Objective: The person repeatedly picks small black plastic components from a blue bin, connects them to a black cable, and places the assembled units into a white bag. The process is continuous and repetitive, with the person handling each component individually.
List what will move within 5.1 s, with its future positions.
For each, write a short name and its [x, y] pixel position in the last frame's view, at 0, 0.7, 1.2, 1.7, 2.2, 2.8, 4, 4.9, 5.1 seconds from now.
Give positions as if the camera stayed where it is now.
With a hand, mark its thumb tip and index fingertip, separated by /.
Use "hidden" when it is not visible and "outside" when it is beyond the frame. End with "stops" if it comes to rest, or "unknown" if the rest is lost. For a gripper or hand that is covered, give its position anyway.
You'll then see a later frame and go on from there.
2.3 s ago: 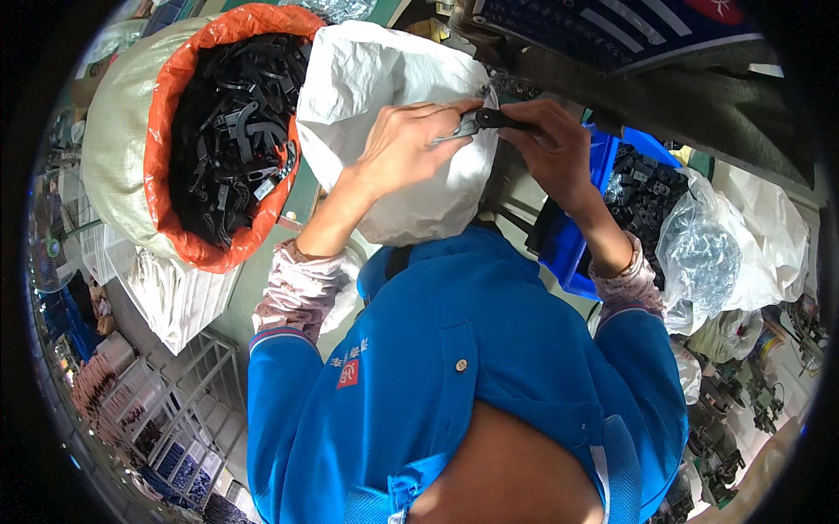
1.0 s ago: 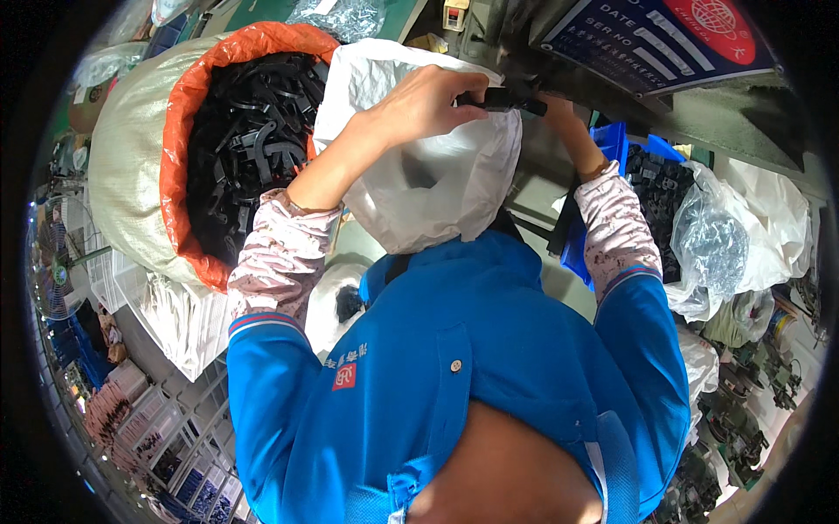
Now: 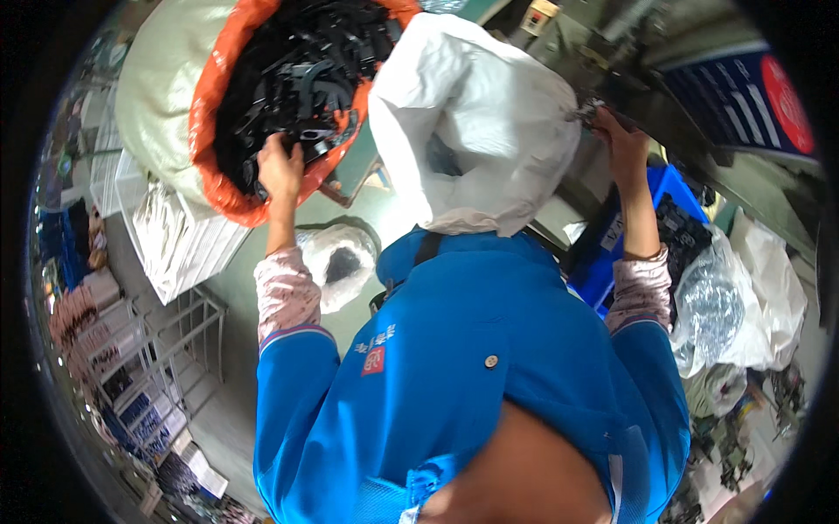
curved black plastic handle: [286, 144] [283, 189] [555, 234] [589, 224] [624, 248] [594, 260] [604, 222] [613, 221] [600, 208]
small metal spring: hidden hidden hidden hidden [632, 263] [628, 259] [621, 242] [631, 243] [618, 224]
left hand: [297, 145]/[281, 136] [271, 175]/[273, 181] [527, 254]/[543, 223] [601, 246]/[597, 239] [628, 267]/[633, 255] [629, 248]/[623, 251] [620, 239]/[619, 235] [624, 244]/[629, 235] [614, 230]/[613, 219]
right hand: [603, 112]/[601, 109] [589, 102]/[581, 99] [579, 225]/[583, 209] [614, 244]/[619, 229] [640, 270]/[631, 262] [633, 268]/[639, 254] [639, 253]/[636, 246] [642, 264]/[637, 246] [641, 248]/[632, 233]

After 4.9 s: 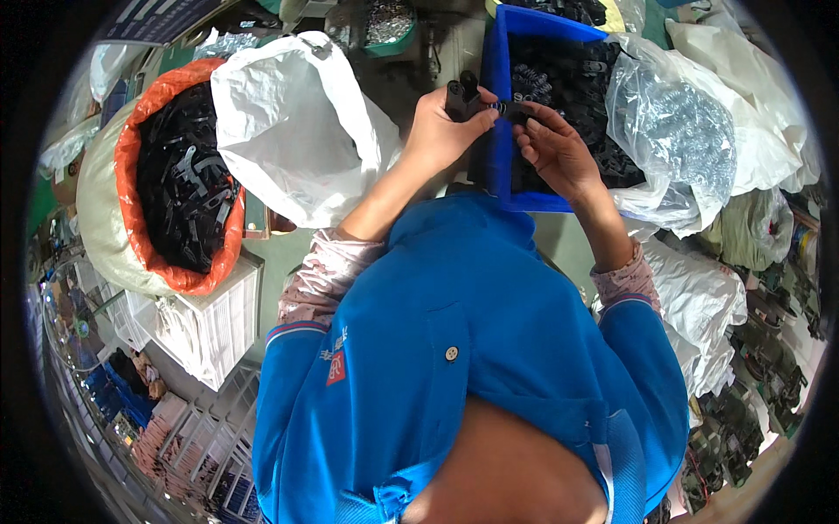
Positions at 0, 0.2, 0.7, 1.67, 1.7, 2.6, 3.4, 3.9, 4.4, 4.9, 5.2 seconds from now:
curved black plastic handle: [459, 101] [433, 100] [370, 122] [367, 123] [367, 123] [402, 157] [419, 147] [431, 133] [428, 97] [400, 105] [377, 81]
small black plastic block: [520, 113] [492, 106] [424, 107] [408, 108] [408, 108] [423, 77] [440, 98] [441, 105] hidden hidden hidden
small metal spring: [499, 107] [467, 100] [402, 113] [393, 113] [393, 113] [415, 90] [435, 113] hidden hidden hidden hidden
left hand: [492, 113]/[491, 102] [466, 108]/[458, 99] [401, 121]/[389, 120] [389, 117]/[383, 117] [389, 118]/[383, 118] [398, 143]/[417, 123] [430, 144]/[431, 117] [444, 129]/[438, 109] [435, 114]/[417, 120] [400, 116]/[389, 132] [386, 97]/[368, 110]
right hand: [538, 120]/[524, 107] [518, 104]/[499, 98] [436, 99]/[424, 93] [422, 103]/[411, 96] [421, 103]/[410, 96] [440, 60]/[424, 55] [448, 78]/[438, 75] [448, 102]/[444, 96] [490, 19]/[484, 14] outside [499, 2]/[485, 1]

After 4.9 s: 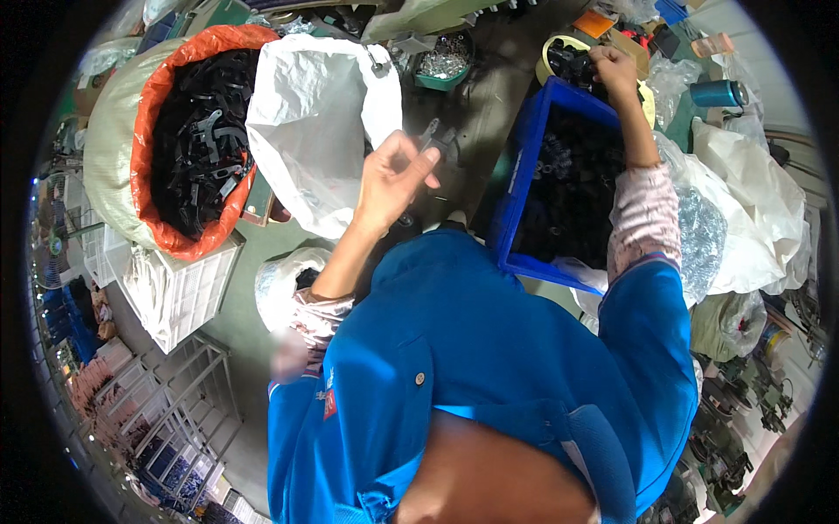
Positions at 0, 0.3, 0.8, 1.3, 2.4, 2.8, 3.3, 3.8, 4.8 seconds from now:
curved black plastic handle: [435, 144] [422, 116] [379, 125] [371, 99] [375, 71] [389, 62] hidden hidden hidden
curved black plastic handle: hidden hidden hidden hidden hidden hidden hidden [206, 147] [468, 168]
flat black plastic end piece: hidden [529, 85] [419, 109] [405, 90] [411, 69] [424, 55] hidden hidden hidden
left hand: [432, 155]/[417, 167] [426, 133]/[405, 140] [383, 141]/[362, 146] [362, 116]/[371, 91] [366, 86]/[359, 75] [380, 89]/[366, 72] [227, 140]/[207, 138] [204, 148]/[196, 139] [493, 194]/[486, 173]
right hand: [587, 49]/[589, 51] [555, 74]/[541, 69] [430, 117]/[428, 99] [408, 99]/[405, 84] [465, 71]/[460, 54] [479, 73]/[482, 68] [468, 61]/[466, 56] [401, 59]/[400, 58] [569, 201]/[567, 194]

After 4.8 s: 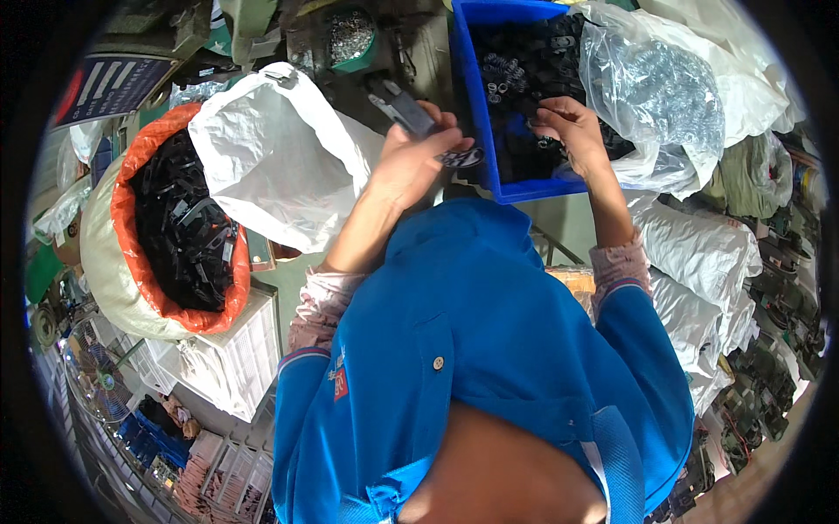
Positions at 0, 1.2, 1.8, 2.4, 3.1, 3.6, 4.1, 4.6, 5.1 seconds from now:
curved black plastic handle: [417, 122] [422, 110] [435, 116] [403, 125] [356, 120] [344, 118] [385, 159] [403, 153] [411, 142]
small black plastic block: hidden hidden hidden hidden [419, 105] [418, 103] [426, 74] [424, 89] [423, 98]
small metal spring: [535, 122] [463, 111] [485, 120] [429, 115] [398, 116] [398, 113] [408, 85] [417, 111] hidden
left hand: [454, 134]/[437, 118] [462, 126]/[456, 107] [471, 133]/[463, 111] [438, 128]/[423, 108] [394, 115]/[393, 111] [391, 112]/[386, 108] [385, 130]/[392, 108] [413, 142]/[418, 115] [417, 132]/[422, 115]
right hand: [542, 109]/[538, 104] [545, 134]/[543, 133] [501, 112]/[499, 112] [431, 97]/[430, 102] [431, 107]/[419, 88] [434, 101]/[422, 88] [446, 60]/[431, 53] [433, 73]/[419, 67] [432, 87]/[425, 80]

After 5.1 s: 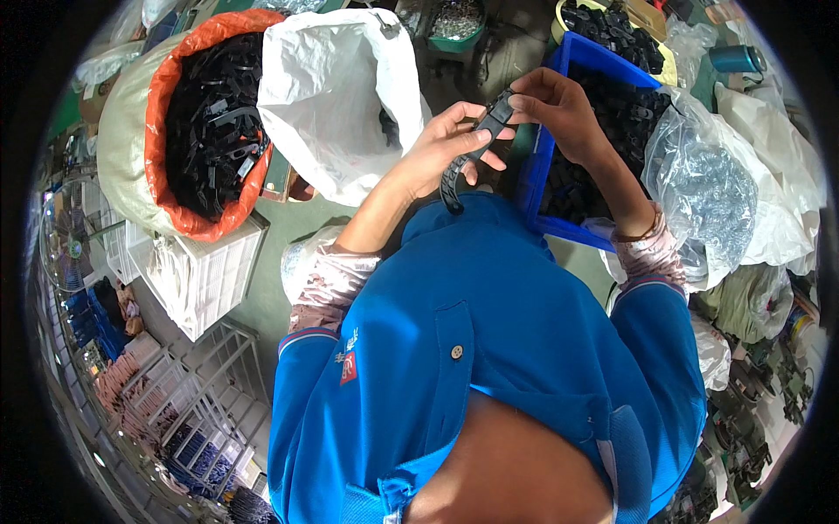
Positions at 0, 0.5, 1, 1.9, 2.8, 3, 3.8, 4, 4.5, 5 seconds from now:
curved black plastic handle: [476, 139] [493, 110] [467, 111] [402, 79] [382, 48] [388, 31] [390, 35] [387, 31] [337, 72] hidden
flat black plastic end piece: hidden hidden [576, 5] [441, 59] [416, 35] [420, 24] [425, 27] [423, 27] [367, 60] hidden
left hand: [487, 133]/[496, 120] [503, 115]/[482, 99] [469, 115]/[454, 126] [408, 98]/[385, 103] [371, 66]/[381, 36] [373, 49]/[382, 20] [378, 51]/[378, 39] [375, 49]/[375, 36] [331, 77]/[322, 54] [274, 167]/[263, 145]
right hand: [517, 99]/[512, 90] [522, 100]/[513, 94] [575, 8]/outside [456, 65]/[452, 45] [418, 48]/[412, 33] [422, 36]/[416, 19] [486, 35]/[489, 19] [484, 36]/[476, 27] [514, 29]/[510, 19] [481, 25]/[484, 21]

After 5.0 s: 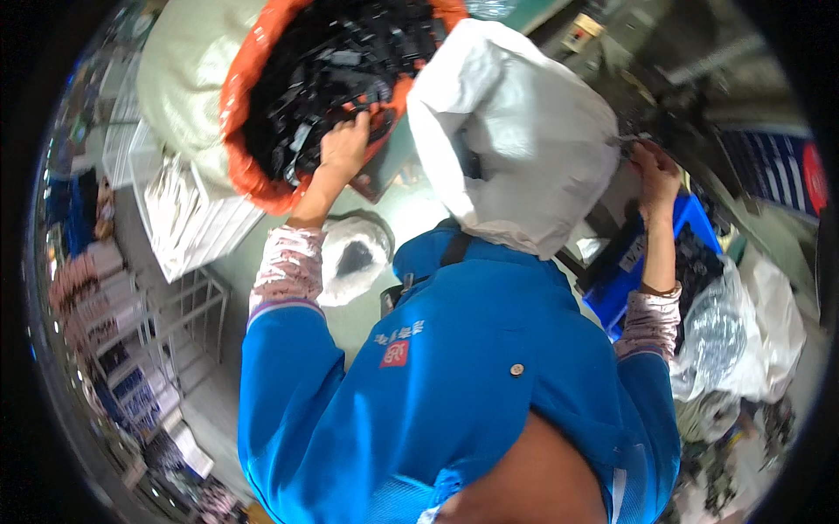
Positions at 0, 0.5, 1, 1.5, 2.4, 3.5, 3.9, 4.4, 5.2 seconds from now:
curved black plastic handle: hidden [346, 133] [308, 174] [524, 211] [634, 251] [611, 249] [602, 236] [591, 222] [574, 197]
small black plastic block: hidden hidden hidden hidden hidden hidden [621, 234] [617, 222] [614, 216]
small metal spring: hidden hidden hidden hidden hidden hidden hidden [616, 227] [601, 210]
left hand: [361, 152]/[360, 123] [339, 155]/[340, 130] [307, 165]/[300, 163] [550, 195]/[543, 183] [643, 261]/[648, 250] [623, 260]/[634, 244] [622, 253]/[631, 234] [607, 232]/[612, 219] [601, 207]/[595, 200]
right hand: [639, 145]/[639, 140] [621, 132]/[614, 123] [607, 190]/[608, 183] [641, 264]/[649, 264] [628, 293]/[627, 287] [641, 264]/[641, 253] [642, 231]/[615, 230] [633, 226]/[618, 215] [627, 223]/[622, 212]

